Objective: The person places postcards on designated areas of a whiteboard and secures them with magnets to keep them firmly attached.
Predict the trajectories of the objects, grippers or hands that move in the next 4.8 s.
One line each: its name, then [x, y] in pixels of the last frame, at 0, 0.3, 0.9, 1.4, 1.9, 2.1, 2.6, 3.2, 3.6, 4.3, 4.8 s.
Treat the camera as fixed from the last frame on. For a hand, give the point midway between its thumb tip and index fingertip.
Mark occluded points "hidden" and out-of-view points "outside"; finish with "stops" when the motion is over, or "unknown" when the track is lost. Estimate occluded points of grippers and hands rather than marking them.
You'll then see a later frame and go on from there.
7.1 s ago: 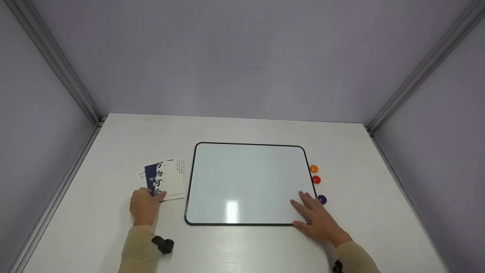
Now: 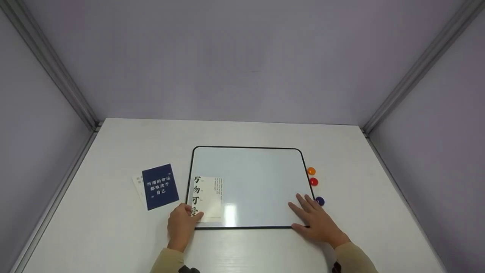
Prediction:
left hand: [198, 211] [198, 212] [198, 212] [195, 207] [197, 204] [202, 206] [208, 217] [208, 220] stops

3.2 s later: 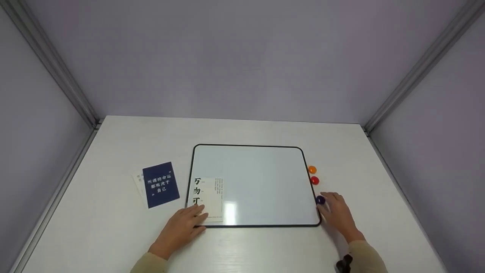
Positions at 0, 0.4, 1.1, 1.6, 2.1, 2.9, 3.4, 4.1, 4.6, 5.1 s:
round blue magnet: [321, 199] [321, 199] [320, 200] [320, 199] [319, 197] [305, 193] [297, 190] [286, 190] [277, 188] [271, 187]
right hand: [319, 197] [321, 197] [321, 200] [320, 199] [320, 195] [305, 192] [297, 190] [285, 190] [277, 188] [271, 187]

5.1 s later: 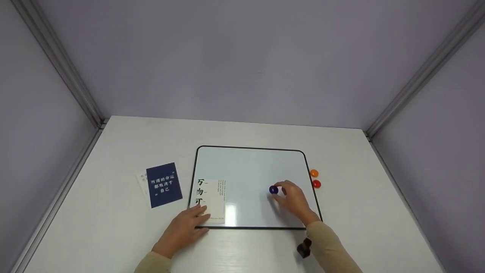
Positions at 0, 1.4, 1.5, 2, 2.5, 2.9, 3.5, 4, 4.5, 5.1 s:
round blue magnet: [274, 190] [250, 189] [248, 190] [239, 191] [229, 191] [226, 190] [221, 188] [219, 182] stops
right hand: [273, 190] [251, 189] [249, 189] [240, 191] [231, 190] [226, 188] [222, 187] [220, 180] [217, 179] [217, 177]

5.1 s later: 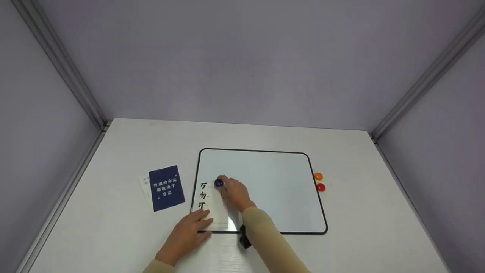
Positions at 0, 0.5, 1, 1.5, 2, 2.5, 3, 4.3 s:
right hand: [219, 181] [218, 180] [218, 180] [218, 180] [219, 180] [220, 184] [223, 192] [256, 206]

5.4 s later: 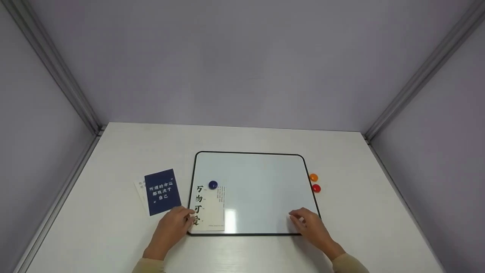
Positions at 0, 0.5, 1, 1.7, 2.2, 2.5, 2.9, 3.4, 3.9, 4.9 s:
left hand: [195, 214] [192, 211] [185, 208] [167, 202] [161, 200] [159, 198] [156, 199] [154, 198] stops
right hand: [290, 214] [298, 221] [296, 229] [296, 231] [296, 229] stops

